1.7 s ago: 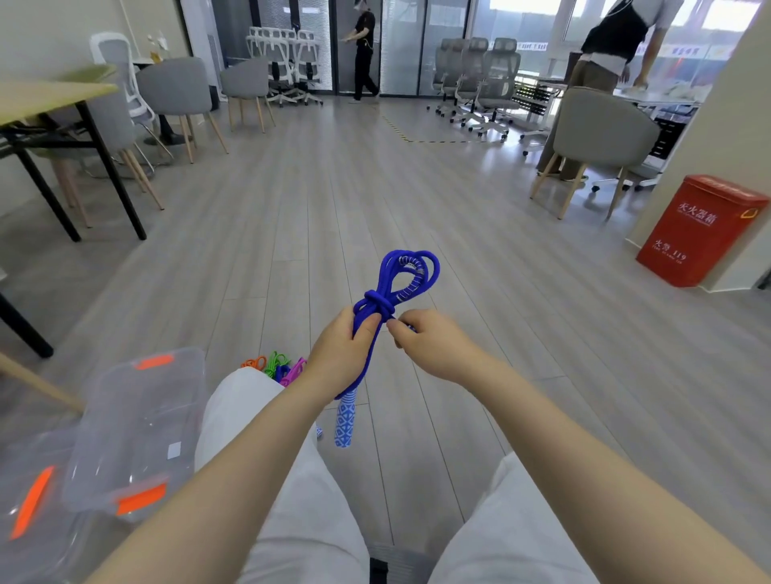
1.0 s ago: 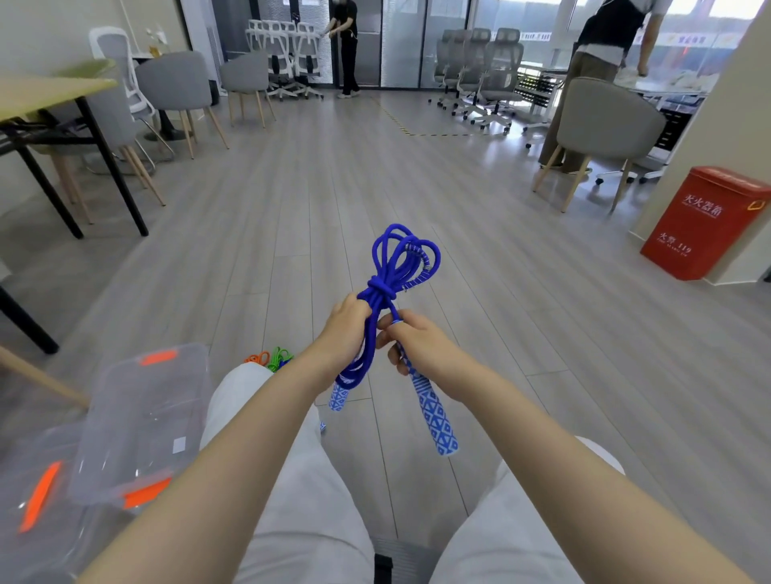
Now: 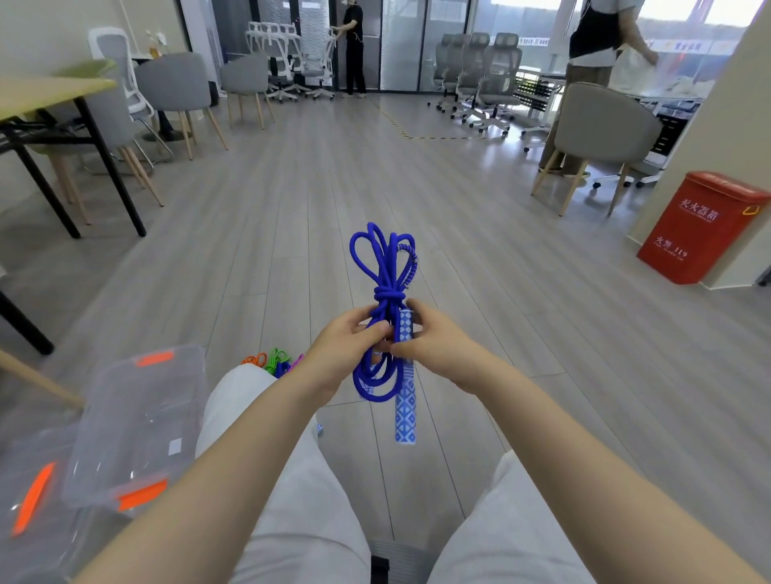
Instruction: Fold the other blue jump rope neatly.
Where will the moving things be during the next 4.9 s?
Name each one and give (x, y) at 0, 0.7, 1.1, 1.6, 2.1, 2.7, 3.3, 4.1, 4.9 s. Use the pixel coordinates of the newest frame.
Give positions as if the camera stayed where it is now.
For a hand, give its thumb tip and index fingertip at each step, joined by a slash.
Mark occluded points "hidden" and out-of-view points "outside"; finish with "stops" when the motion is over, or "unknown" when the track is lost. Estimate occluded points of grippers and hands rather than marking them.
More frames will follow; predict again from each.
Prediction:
blue jump rope: (388, 306) (385, 314) (370, 307) (378, 327) (406, 352) (403, 330) (406, 335) (385, 352) (396, 356)
left hand: (389, 324)/(391, 309) (371, 348)/(382, 313) (386, 343)/(377, 312) (394, 359)/(397, 351) (404, 358)/(425, 358) (415, 350)/(414, 332) (367, 340)/(385, 331) (367, 337)/(372, 331) (383, 364)/(381, 329)
right hand: (377, 349)/(391, 310) (406, 362)/(401, 329) (399, 342)/(389, 309) (397, 331)/(393, 319) (421, 346)/(410, 316) (427, 314)/(419, 290) (385, 353)/(395, 334) (379, 362)/(393, 352) (391, 389)/(396, 326)

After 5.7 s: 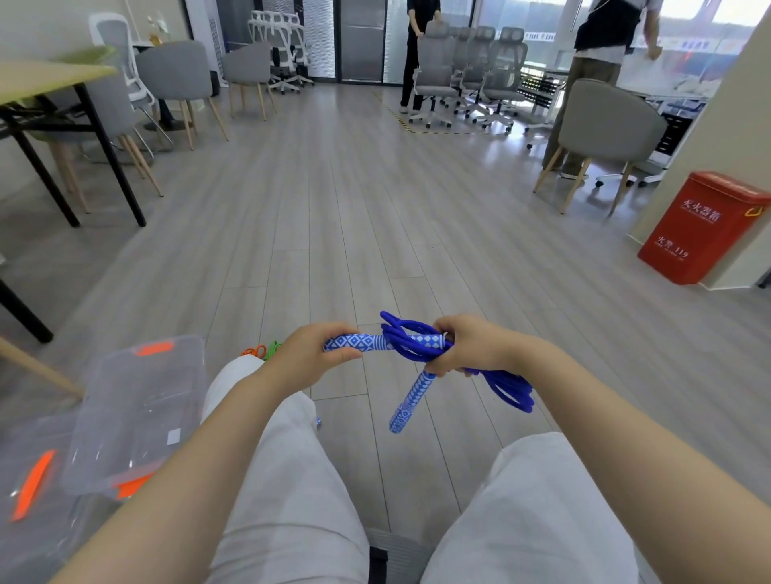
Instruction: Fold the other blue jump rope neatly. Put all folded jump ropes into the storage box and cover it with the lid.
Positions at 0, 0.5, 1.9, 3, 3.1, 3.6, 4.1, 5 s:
blue jump rope: (434, 348) (438, 341) (379, 300) (248, 323) (239, 325) (232, 343) (229, 361) (243, 370)
left hand: (360, 347)/(365, 340) (347, 347)/(353, 349) (294, 336)/(295, 326) (251, 350)/(248, 354) (246, 349)/(245, 351) (238, 356)/(236, 363) (229, 379)/(229, 379) (255, 387)/(237, 379)
right hand: (432, 374)/(430, 353) (428, 329)/(435, 332) (372, 288)/(380, 290) (267, 339)/(252, 310) (263, 340)/(247, 318) (255, 372)/(240, 355) (247, 379)/(239, 369) (263, 373)/(245, 369)

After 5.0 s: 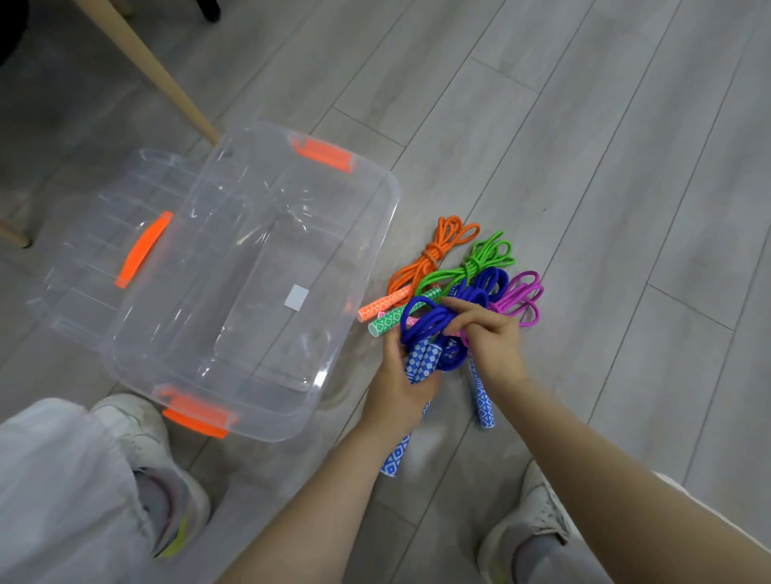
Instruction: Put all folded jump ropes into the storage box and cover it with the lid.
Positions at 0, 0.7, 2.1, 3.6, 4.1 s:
blue jump rope: (438, 328) (451, 316) (404, 343) (432, 318) (423, 324)
clear storage box with orange latches: (259, 283) (259, 283) (214, 309) (223, 303) (223, 303)
left hand: (441, 373)/(418, 327) (406, 376)/(417, 331) (165, 419)/(177, 380) (433, 364)/(416, 321) (415, 359)/(388, 330)
right hand: (465, 337)/(442, 326) (437, 326)/(456, 319) (314, 385)/(330, 370) (473, 330)/(469, 290) (455, 306)/(457, 276)

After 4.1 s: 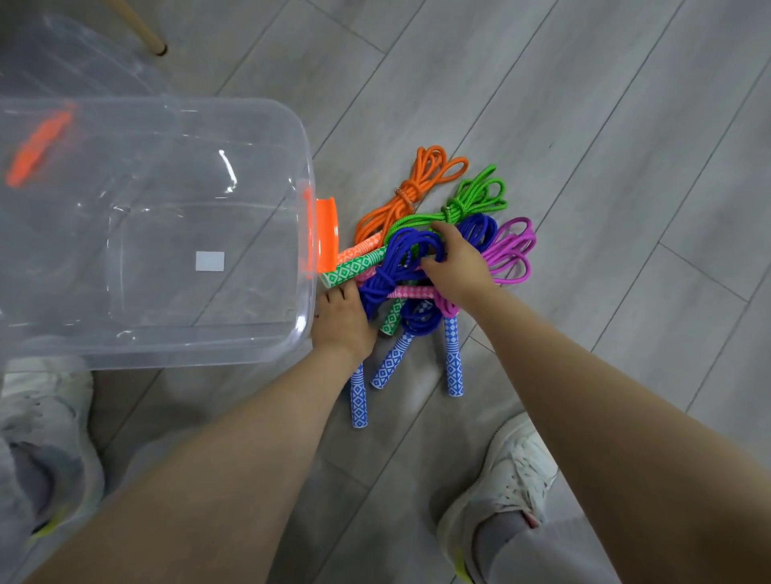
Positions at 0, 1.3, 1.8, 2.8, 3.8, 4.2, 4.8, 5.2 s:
blue jump rope: (385, 277) (251, 213) (151, 210) (220, 220) (210, 218) stops
pink jump rope: (498, 259) (498, 259) (498, 259) (498, 259) (498, 259) (498, 259) (472, 276) (476, 288)
left hand: (377, 317)/(349, 282) (158, 249)/(177, 199) (71, 210)/(113, 179) (175, 225)/(197, 187) (363, 280)/(367, 227) (443, 311)/(439, 250) (467, 308)/(440, 251) (459, 311)/(441, 275)
right hand: (426, 258)/(433, 222) (386, 174)/(361, 191) (247, 220)/(240, 205) (261, 255)/(278, 229) (415, 285)/(410, 248) (498, 293)/(495, 256) (471, 300)/(476, 250) (490, 289)/(497, 267)

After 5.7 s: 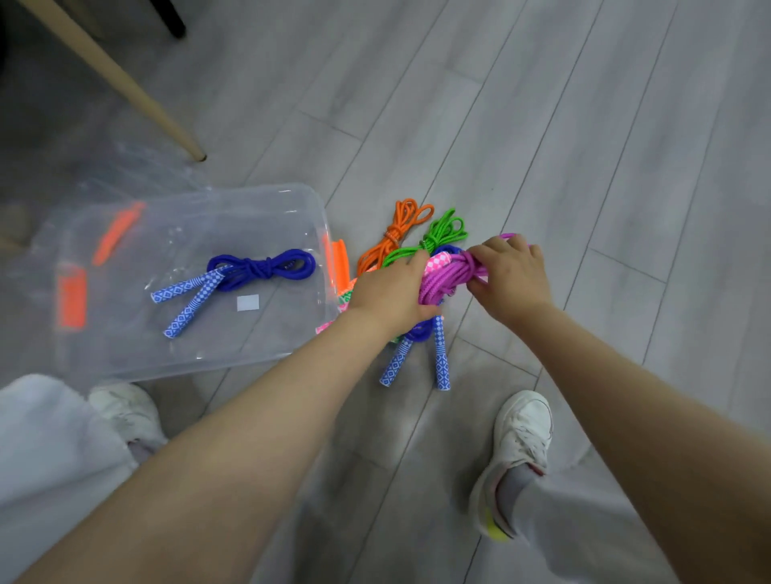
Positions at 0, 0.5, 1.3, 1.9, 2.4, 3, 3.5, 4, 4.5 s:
pink jump rope: (451, 273) (295, 278) (253, 323) stops
blue jump rope: (424, 320) (424, 320) (424, 320) (424, 320) (424, 320) (424, 320) (424, 320) (440, 301) (448, 301)
left hand: (440, 305)/(425, 257) (268, 307)/(261, 257) (229, 338)/(234, 307) (225, 334)/(236, 305) (238, 291)/(237, 254) (396, 318)/(388, 275) (433, 341)/(416, 303) (447, 337)/(418, 296) (450, 334)/(416, 294)
right hand: (469, 278)/(473, 261) (318, 280)/(332, 270) (270, 323)/(277, 313) (283, 333)/(280, 316) (280, 304)/(274, 283) (443, 333)/(432, 296) (450, 307)/(425, 281) (451, 305)/(450, 296) (448, 307)/(453, 292)

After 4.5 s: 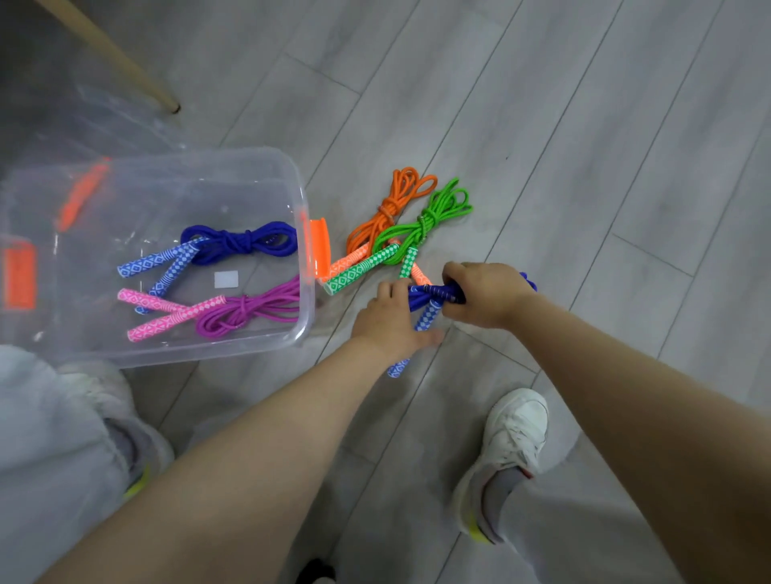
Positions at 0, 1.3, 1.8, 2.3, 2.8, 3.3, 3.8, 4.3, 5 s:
blue jump rope: (443, 293) (64, 261) (131, 246) (201, 271) (217, 277) (218, 311) (228, 313) stops
left hand: (442, 333)/(408, 283) (47, 323)/(41, 268) (94, 279)/(93, 218) (152, 299)/(175, 247) (192, 303)/(196, 260) (181, 334)/(203, 306) (185, 317)/(207, 304) (203, 273)/(195, 239) (386, 272)/(363, 214)
right hand: (442, 302)/(450, 283) (47, 267)/(71, 248) (167, 264)/(167, 236) (228, 270)/(216, 253) (238, 287)/(233, 265) (241, 320)/(239, 314) (264, 323)/(247, 321) (245, 289)/(226, 272) (398, 249)/(385, 224)

